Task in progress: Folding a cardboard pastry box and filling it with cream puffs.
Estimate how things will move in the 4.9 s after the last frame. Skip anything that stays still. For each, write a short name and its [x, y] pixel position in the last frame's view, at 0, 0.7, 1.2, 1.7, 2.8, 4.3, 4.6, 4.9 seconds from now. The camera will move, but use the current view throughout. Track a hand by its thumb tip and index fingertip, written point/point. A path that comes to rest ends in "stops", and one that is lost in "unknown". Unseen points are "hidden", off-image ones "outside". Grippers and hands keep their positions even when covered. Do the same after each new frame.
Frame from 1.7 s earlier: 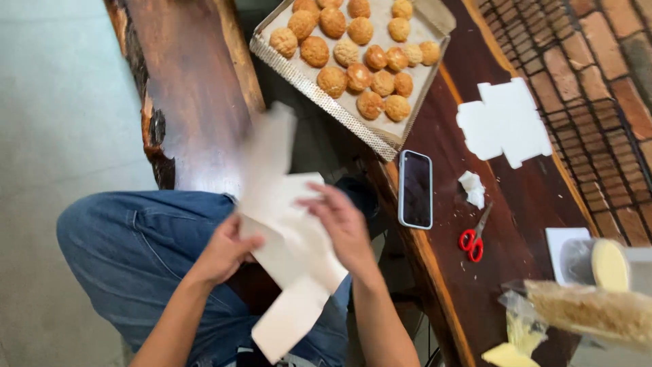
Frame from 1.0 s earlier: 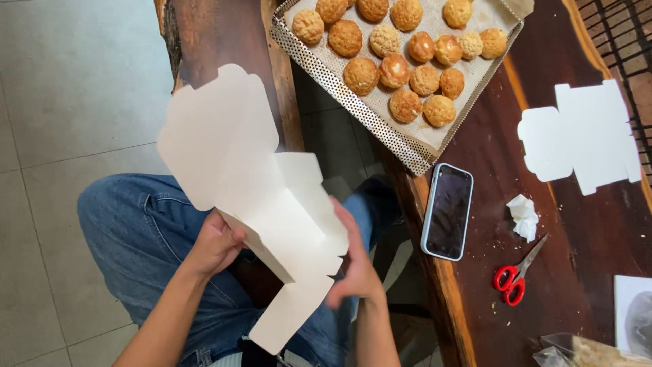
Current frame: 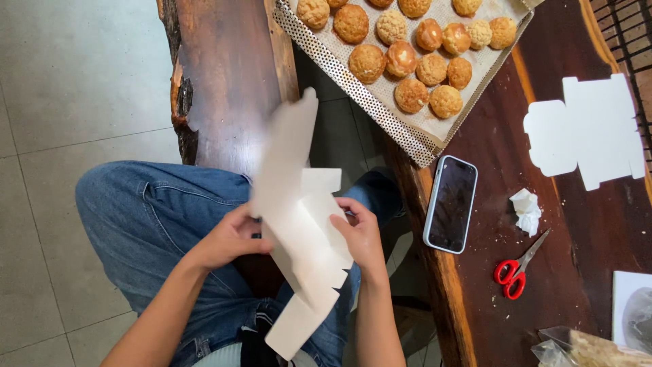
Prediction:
white cardboard pastry box: [301, 222] [284, 196] [282, 186] [284, 179] [307, 203] [288, 196] stops
left hand: [268, 243]/[275, 202] [253, 202]/[259, 181] [260, 208]/[255, 177] [271, 221]/[264, 183] [299, 239]/[291, 208] [261, 240]/[271, 215] [270, 239]/[267, 212] [271, 240]/[269, 208]
right hand: [332, 216]/[331, 199] [317, 251]/[376, 192] [324, 242]/[363, 183] [315, 234]/[377, 178] [309, 244]/[372, 175] [282, 235]/[296, 201] [280, 236]/[291, 211] [277, 239]/[290, 212]

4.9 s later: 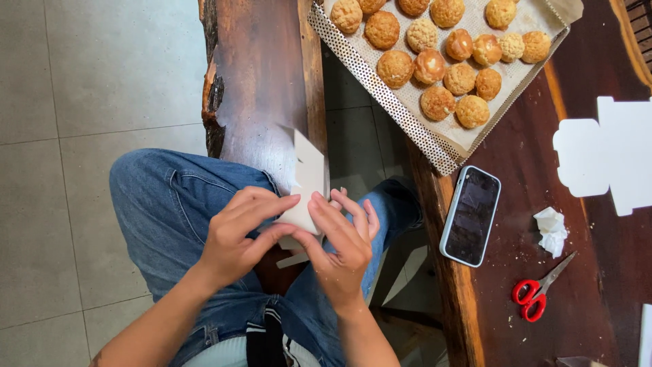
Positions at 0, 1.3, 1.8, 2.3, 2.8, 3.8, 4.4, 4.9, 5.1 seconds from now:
white cardboard pastry box: [306, 186] [291, 202] [322, 211] [327, 214] [315, 205] [324, 207] [306, 203] [318, 197] [320, 198]
left hand: [290, 230]/[290, 198] [284, 232]/[285, 222] [300, 252]/[293, 170] [303, 251]/[310, 206] [291, 221]/[290, 211] [312, 215]/[309, 200] [327, 234]/[330, 209] [313, 242]/[307, 222] [311, 236]/[306, 229]
right hand: [295, 230]/[311, 204] [292, 233]/[300, 219] [334, 222]/[342, 209] [341, 225]/[348, 210] [341, 246]/[360, 210] [319, 233]/[352, 212] [328, 222]/[347, 210] [349, 216]/[357, 208] [348, 218]/[359, 209]

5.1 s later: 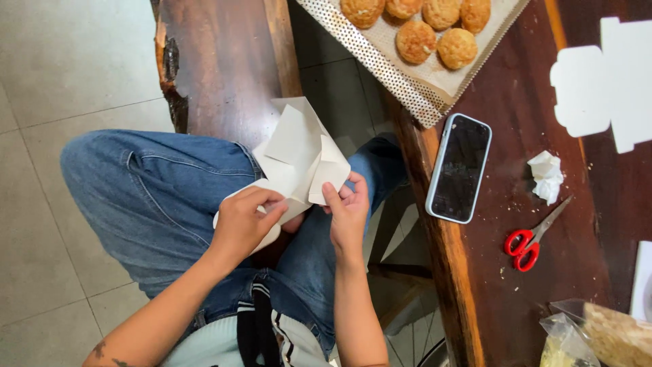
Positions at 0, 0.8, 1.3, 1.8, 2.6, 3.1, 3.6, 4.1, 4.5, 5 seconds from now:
white cardboard pastry box: [293, 166] [301, 172] [308, 169] [311, 170] [309, 173] [298, 180] [302, 184] [305, 183] [309, 187] [309, 187]
left hand: [286, 208]/[280, 201] [288, 201]/[288, 197] [290, 202]/[289, 197] [291, 205]/[291, 201] [296, 206]/[296, 200] [294, 204]/[289, 198] [297, 204]/[290, 197] [297, 206]/[297, 202] stops
right hand: [327, 185]/[339, 173] [317, 191]/[333, 177] [316, 193]/[332, 177] [318, 194]/[334, 173] [314, 198]/[327, 175] [313, 205]/[319, 179] [311, 209]/[319, 183] [312, 207]/[326, 183] [310, 211]/[321, 185] [315, 213]/[318, 198]

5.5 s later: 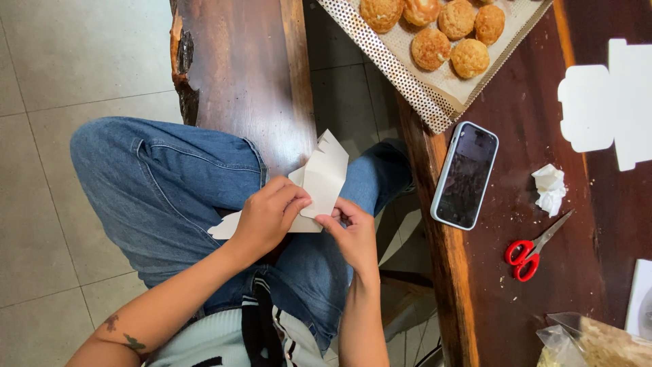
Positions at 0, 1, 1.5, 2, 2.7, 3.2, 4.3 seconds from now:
white cardboard pastry box: [318, 186] [312, 168] [310, 171] [314, 163] [318, 151] [321, 160] [308, 196]
left hand: [305, 201]/[303, 198] [317, 211]/[317, 188] [307, 206]/[311, 181] [299, 207]/[303, 200] [302, 219]/[300, 206] [328, 219]/[308, 162] [311, 242]/[324, 188]
right hand: [319, 216]/[321, 202] [323, 212]/[327, 207] [323, 215]/[329, 212] [342, 219]/[399, 166] [369, 211]/[367, 173] [374, 207]/[356, 177] [321, 207]/[328, 202]

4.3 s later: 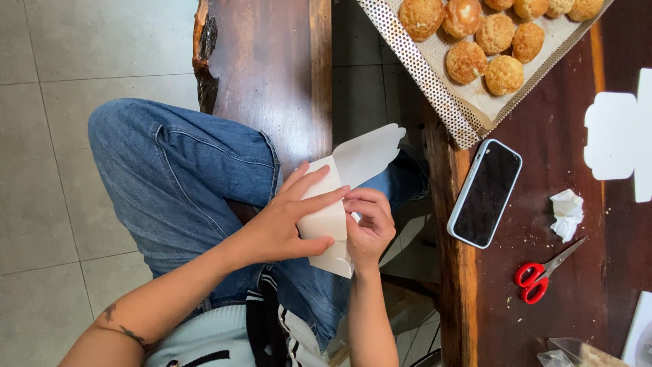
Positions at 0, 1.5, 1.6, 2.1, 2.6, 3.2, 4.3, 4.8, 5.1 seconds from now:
white cardboard pastry box: [328, 199] [325, 197] [327, 199] [321, 197] [313, 185] [321, 188] [312, 167] [328, 176] [328, 174]
left hand: [329, 245]/[347, 193] [317, 263]/[308, 145] [315, 267]/[311, 149] [319, 258]/[306, 148] [318, 239]/[306, 159] [318, 251]/[317, 192] [225, 138]/[281, 134] [255, 152]/[267, 137] [293, 203]/[290, 166]
right hand: [339, 210]/[347, 206] [335, 234]/[342, 232] [333, 233]/[340, 230] [332, 231]/[333, 229] [347, 226]/[346, 211] [355, 222]/[352, 188] [339, 212]/[363, 172] [345, 190]/[374, 165] [339, 192]/[366, 166]

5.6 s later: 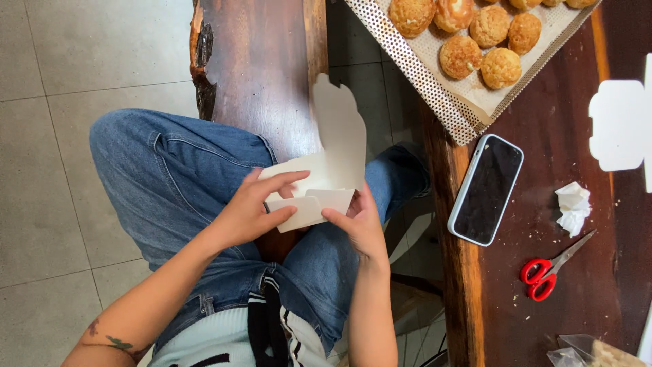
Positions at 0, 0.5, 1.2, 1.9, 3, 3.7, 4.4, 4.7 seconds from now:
white cardboard pastry box: [318, 183] [311, 180] [301, 181] [299, 185] [306, 185] [300, 186] [302, 186] [306, 181]
left hand: [292, 209]/[303, 178] [297, 199]/[296, 168] [295, 197]/[290, 184] [282, 178]/[285, 162] [295, 192]/[296, 167] [294, 195]/[299, 170] [295, 197]/[299, 170] [297, 191]/[301, 167]
right hand: [326, 213]/[346, 171] [316, 206]/[343, 189] [303, 204]/[316, 191] [317, 198]/[324, 197] [316, 202]/[322, 196] [317, 203]/[317, 202] stops

